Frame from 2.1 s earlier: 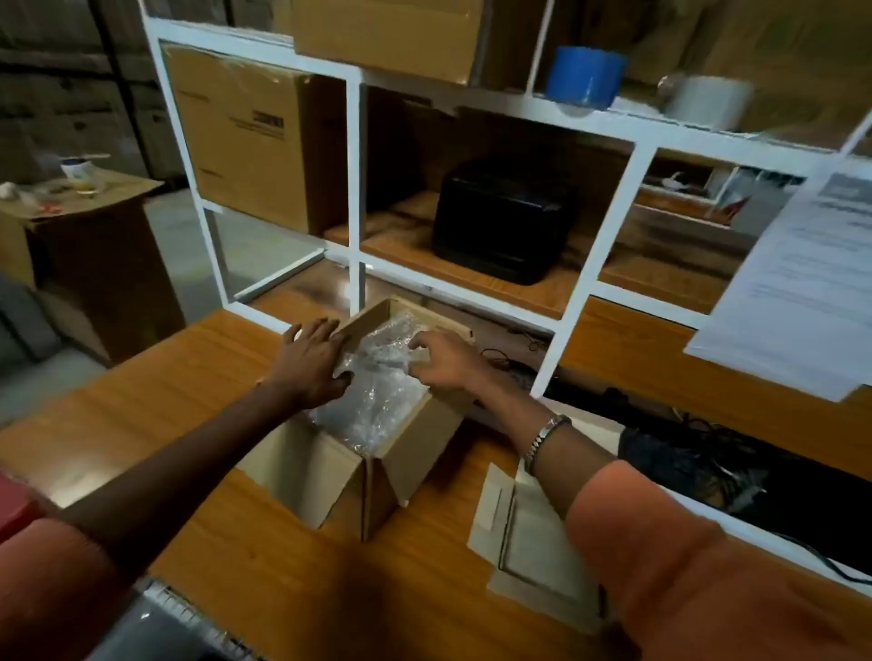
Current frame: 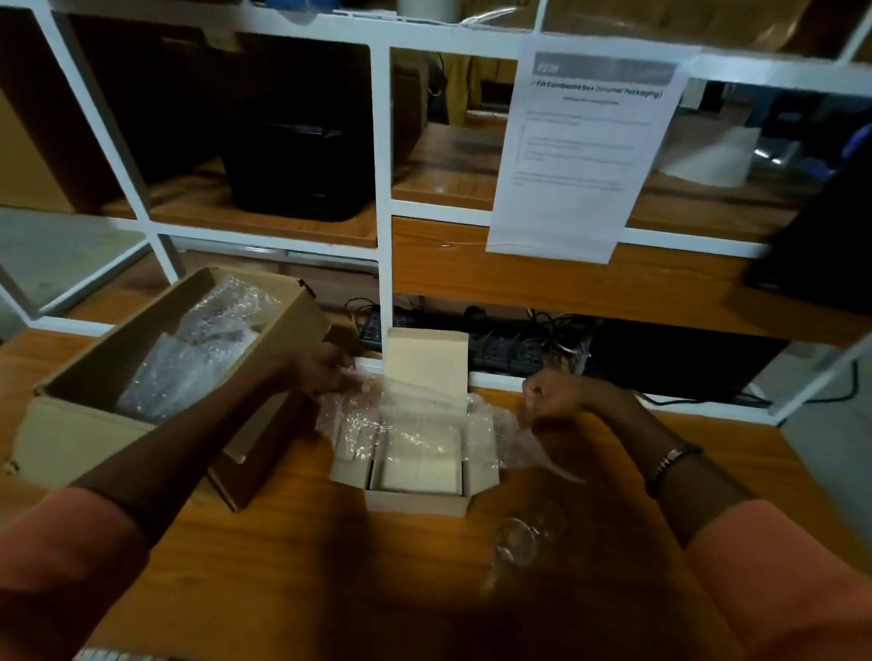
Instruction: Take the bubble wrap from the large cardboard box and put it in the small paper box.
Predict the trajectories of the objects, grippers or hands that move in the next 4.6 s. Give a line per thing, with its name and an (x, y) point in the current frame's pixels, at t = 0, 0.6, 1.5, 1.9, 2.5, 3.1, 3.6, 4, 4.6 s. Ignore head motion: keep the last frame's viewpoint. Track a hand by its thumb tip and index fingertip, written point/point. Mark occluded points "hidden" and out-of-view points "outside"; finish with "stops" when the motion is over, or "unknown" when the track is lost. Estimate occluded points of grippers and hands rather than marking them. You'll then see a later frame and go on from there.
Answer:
bubble wrap sheet: (429, 425) (416, 447) (419, 458) stops
bubble wrap sheet: (229, 308) (229, 308) (229, 308) (229, 308) (229, 308) (229, 308) (218, 312) (227, 329) (313, 274)
right hand: (521, 425)/(535, 414) (444, 456)/(444, 411) (436, 489)/(430, 455) (444, 489)/(435, 456) (450, 447)/(449, 425) (376, 400)/(377, 373) (229, 321)/(226, 293) (223, 302)/(210, 294) (341, 257)/(340, 240)

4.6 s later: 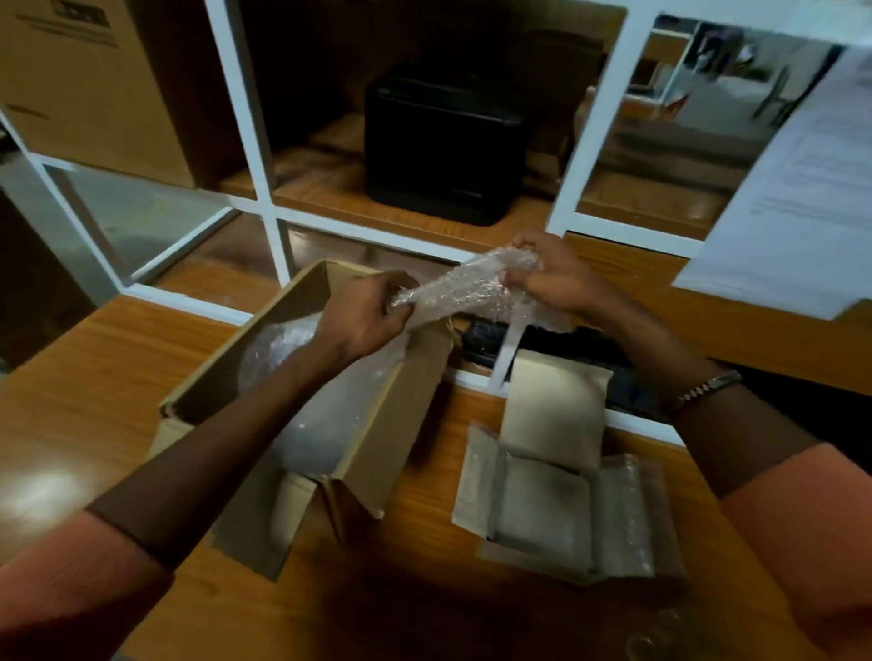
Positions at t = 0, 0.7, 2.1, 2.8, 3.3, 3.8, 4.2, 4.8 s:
bubble wrap sheet: (456, 290) (552, 373) (555, 504) (541, 502) (539, 505) (544, 510) stops
bubble wrap sheet: hidden hidden (421, 372) (421, 372) (421, 372) (421, 372) (361, 348) (472, 274)
left hand: (418, 300)/(418, 286) (474, 348)/(476, 354) (520, 527)/(528, 476) (519, 524)/(517, 476) (515, 528)/(513, 478) (398, 361)/(382, 315) (328, 364)/(298, 326) (437, 288)/(440, 280)
right hand: (501, 277)/(503, 257) (710, 392)/(709, 363) (591, 520)/(571, 489) (570, 546)/(557, 506) (566, 551)/(545, 502) (461, 374)/(445, 344) (387, 325)/(372, 304) (501, 197)/(503, 207)

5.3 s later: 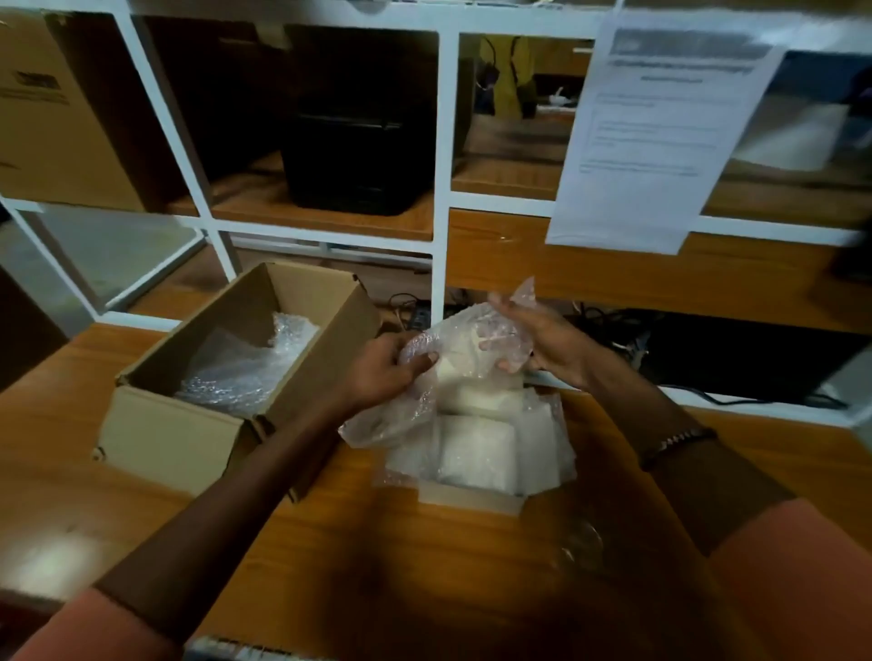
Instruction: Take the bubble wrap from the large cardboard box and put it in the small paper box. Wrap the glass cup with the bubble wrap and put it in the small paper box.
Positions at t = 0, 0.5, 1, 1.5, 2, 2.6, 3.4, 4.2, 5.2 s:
bubble wrap sheet: (443, 365) (462, 409) (464, 415) (490, 405) (494, 429) (476, 447) (476, 449) (485, 442) (485, 442)
bubble wrap sheet: (245, 365) (245, 365) (245, 365) (245, 365) (245, 365) (245, 365) (245, 365) (277, 369) (384, 292)
left hand: (436, 354)/(436, 359) (406, 410)/(406, 398) (398, 412)/(409, 389) (390, 393)/(428, 356) (433, 420)/(444, 396) (446, 459)/(447, 442) (445, 465)/(437, 445) (208, 363)/(202, 340) (325, 288)/(334, 279)
right hand: (489, 303)/(488, 305) (561, 375)/(558, 369) (562, 406)/(565, 388) (569, 389)/(575, 366) (523, 386)/(537, 337) (502, 476)/(475, 440) (497, 486)/(492, 445) (285, 343)/(286, 333) (405, 227)/(398, 236)

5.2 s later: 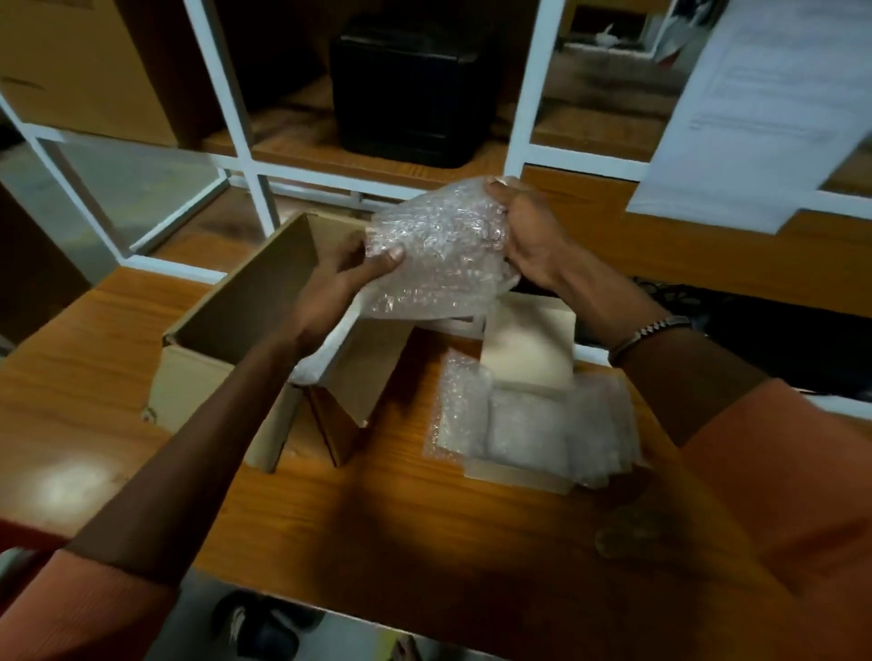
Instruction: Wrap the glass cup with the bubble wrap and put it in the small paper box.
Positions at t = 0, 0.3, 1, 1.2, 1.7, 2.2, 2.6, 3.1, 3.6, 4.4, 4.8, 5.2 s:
bubble wrap sheet: (436, 255) (527, 311) (515, 468) (516, 479) (515, 492) (486, 466) (507, 463) (507, 488) (504, 487) (539, 476) (545, 467) (522, 436)
clear glass cup: (627, 538) (627, 538) (627, 538) (627, 538) (627, 538) (627, 538) (627, 538) (623, 541) (607, 545) (527, 452) (534, 439) (511, 413)
left hand: (400, 254)/(403, 243) (508, 302)/(501, 320) (545, 440)/(537, 471) (527, 433)/(542, 447) (546, 511)/(540, 508) (416, 477)/(404, 480) (412, 464)/(418, 456) (454, 497)/(455, 498) (472, 494)/(481, 494) (486, 486)/(521, 468) (541, 469)/(542, 450) (539, 438)/(509, 415)
right hand: (482, 185)/(468, 195) (608, 244)/(593, 261) (552, 514)/(543, 478) (560, 492)/(546, 480) (575, 495)/(547, 508) (617, 488)/(616, 484) (664, 482)/(659, 467) (633, 561)/(643, 553) (650, 583)/(640, 577) (570, 519)/(552, 491) (570, 504)/(552, 475) (529, 497)/(570, 387)

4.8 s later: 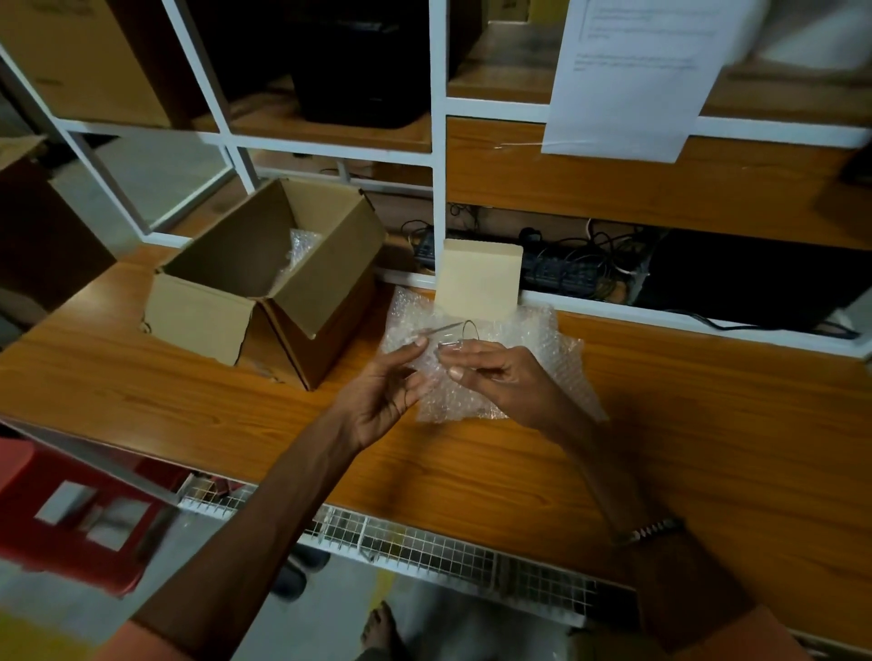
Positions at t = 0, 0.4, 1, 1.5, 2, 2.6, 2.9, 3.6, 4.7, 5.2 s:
bubble wrap sheet: (470, 375) (441, 345) (404, 351) (392, 345) (416, 347) (438, 336) (442, 316) (450, 310) (455, 295) (453, 277)
clear glass cup: (447, 341) (416, 315) (384, 336) (367, 325) (374, 302) (418, 278) (427, 267) (439, 262) (442, 250) (442, 252)
left hand: (430, 347)/(441, 340) (424, 319)/(414, 312) (394, 330)/(391, 324) (392, 309)/(403, 312) (411, 326)/(409, 301) (441, 323)/(418, 271) (445, 297)/(412, 254) (441, 275)/(455, 263) (455, 276)/(451, 250) (436, 258)/(446, 244)
right hand: (454, 374)/(441, 353) (418, 366)/(458, 284) (404, 374)/(420, 334) (387, 340)/(386, 331) (409, 303)/(427, 247) (433, 300)/(424, 265) (449, 289)/(444, 268) (468, 260)/(460, 237) (460, 232)/(467, 233) (473, 258)/(470, 225)

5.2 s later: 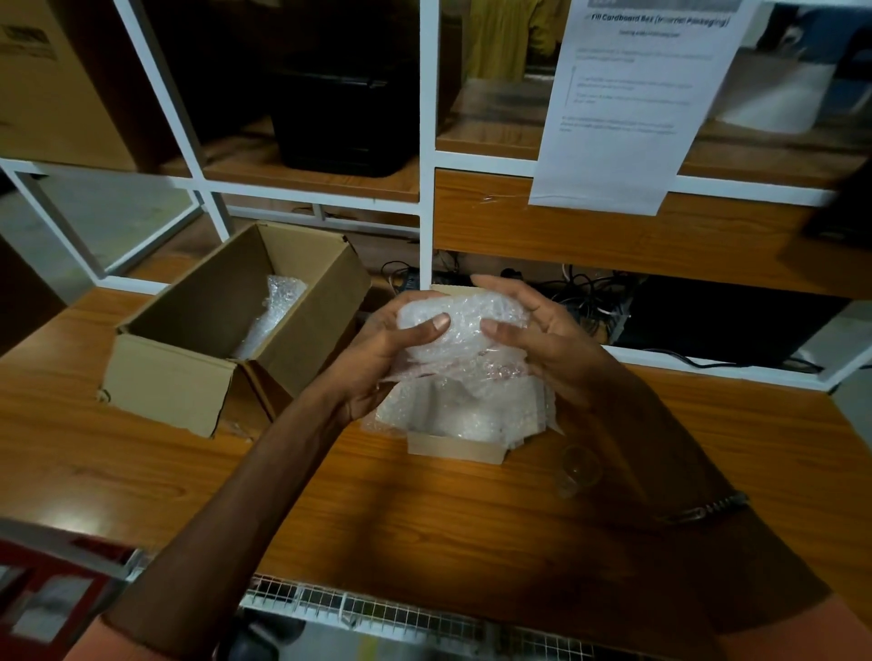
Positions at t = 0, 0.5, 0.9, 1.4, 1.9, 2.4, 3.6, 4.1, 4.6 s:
bubble wrap sheet: (461, 341) (459, 340) (458, 339) (464, 335) (462, 340) (465, 359) (476, 404) (445, 405) (441, 399)
clear glass cup: (461, 326) (459, 332) (458, 335) (464, 334) (462, 340) (465, 359) (476, 404) (445, 405) (441, 399)
left hand: (443, 323)/(450, 305) (433, 304)/(458, 317) (442, 314)/(442, 306) (435, 321)/(438, 297) (428, 347)/(432, 331) (428, 365)/(430, 341) (457, 376)/(446, 353) (411, 410)/(406, 383) (419, 414)/(412, 385)
right hand: (485, 324)/(476, 287) (471, 328)/(470, 310) (468, 324)/(463, 312) (485, 311)/(476, 311) (476, 344)/(475, 316) (487, 360)/(480, 333) (458, 405)/(465, 369) (426, 401)/(454, 384) (423, 402)/(457, 373)

